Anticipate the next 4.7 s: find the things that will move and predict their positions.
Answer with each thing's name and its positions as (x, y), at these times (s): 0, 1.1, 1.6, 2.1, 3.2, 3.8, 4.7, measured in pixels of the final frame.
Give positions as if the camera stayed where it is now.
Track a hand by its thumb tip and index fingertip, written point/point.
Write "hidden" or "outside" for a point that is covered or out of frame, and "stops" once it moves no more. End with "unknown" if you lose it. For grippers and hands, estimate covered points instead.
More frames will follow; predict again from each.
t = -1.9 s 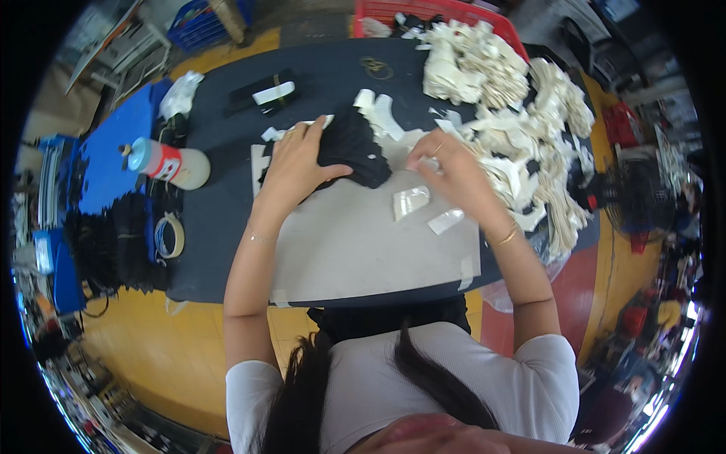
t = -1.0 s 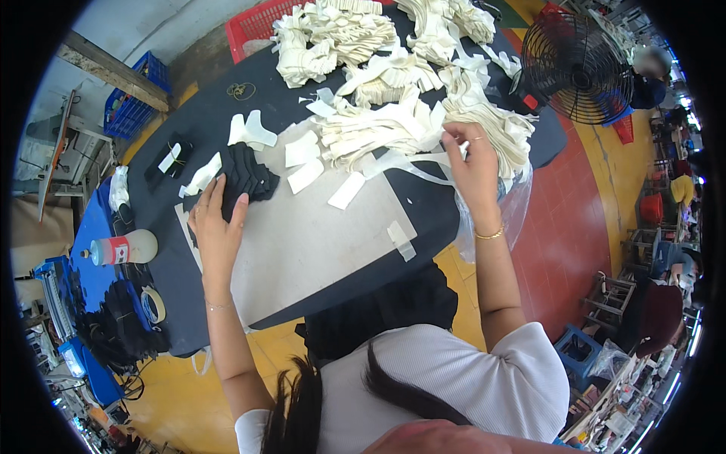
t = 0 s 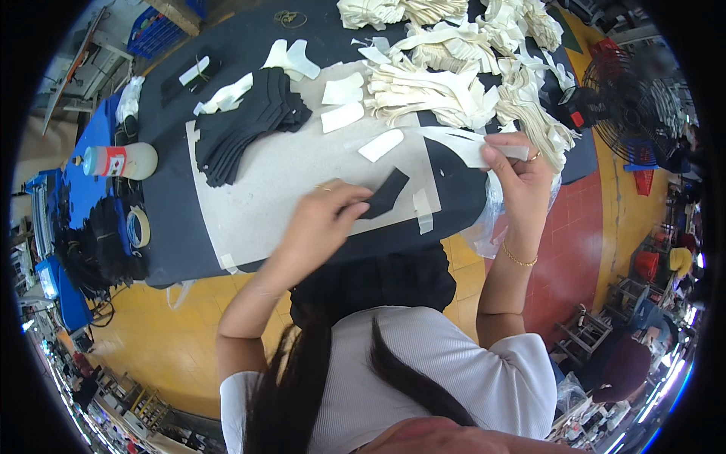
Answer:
white curved backing strip: (465, 142) (360, 210) (360, 212) (359, 212) (361, 210) (363, 208) (378, 206)
white curved backing strip: (459, 148) (469, 135) stops
left hand: (366, 208)/(368, 192) (307, 216)/(295, 200) (307, 216)/(292, 197) (305, 214)/(290, 196) (307, 217)/(289, 193) (307, 219)/(289, 193) (300, 220)/(281, 194)
right hand: (483, 147)/(485, 135) (393, 207)/(400, 182) (393, 210)/(397, 179) (392, 211)/(396, 180) (400, 199)/(411, 152) (401, 183)/(405, 152) (345, 265)/(334, 210)

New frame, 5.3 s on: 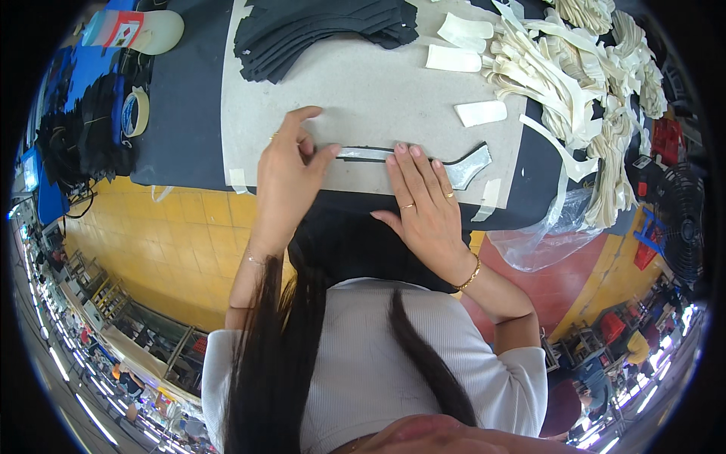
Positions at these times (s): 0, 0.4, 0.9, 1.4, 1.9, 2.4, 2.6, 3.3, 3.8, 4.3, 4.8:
black curved fabric piece: (440, 165) (441, 163) (419, 160) (405, 169) (234, 126) (235, 148) stops
white curved backing strip: (442, 171) (439, 171) (415, 166) (405, 173) (240, 125) (232, 144) stops
white curved backing strip: (558, 146) (558, 146) (558, 146) (553, 143) (554, 154) (570, 174) (564, 169) (505, 180) (390, 161) stops
black curved fabric piece: (314, 10) (314, 10) (314, 10) (314, 10) (314, 10) outside outside (429, 175) (392, 163) stops
left hand: (323, 146)/(312, 113) (358, 194)/(369, 154) (356, 190)/(365, 157) (406, 184)/(406, 160) (235, 117)/(225, 102) (359, 11)/outside (354, 14)/outside (419, 200)/(425, 169) (378, 211)/(361, 166) stops

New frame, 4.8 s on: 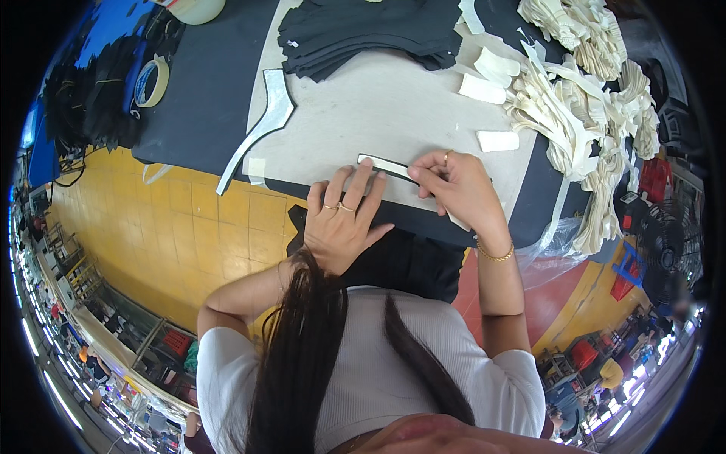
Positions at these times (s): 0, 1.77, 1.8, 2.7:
white curved backing strip: (407, 173) (438, 194) (438, 194) (432, 184)
black curved fabric piece: (403, 178) (426, 201) (426, 201) (423, 189)
left hand: (382, 223)/(381, 175) (421, 234)/(446, 205) (421, 233)/(447, 207) (379, 214)/(383, 161)
right hand: (413, 171)/(413, 177) (471, 193)/(478, 171) (471, 194)/(478, 172) (459, 182)/(489, 167)

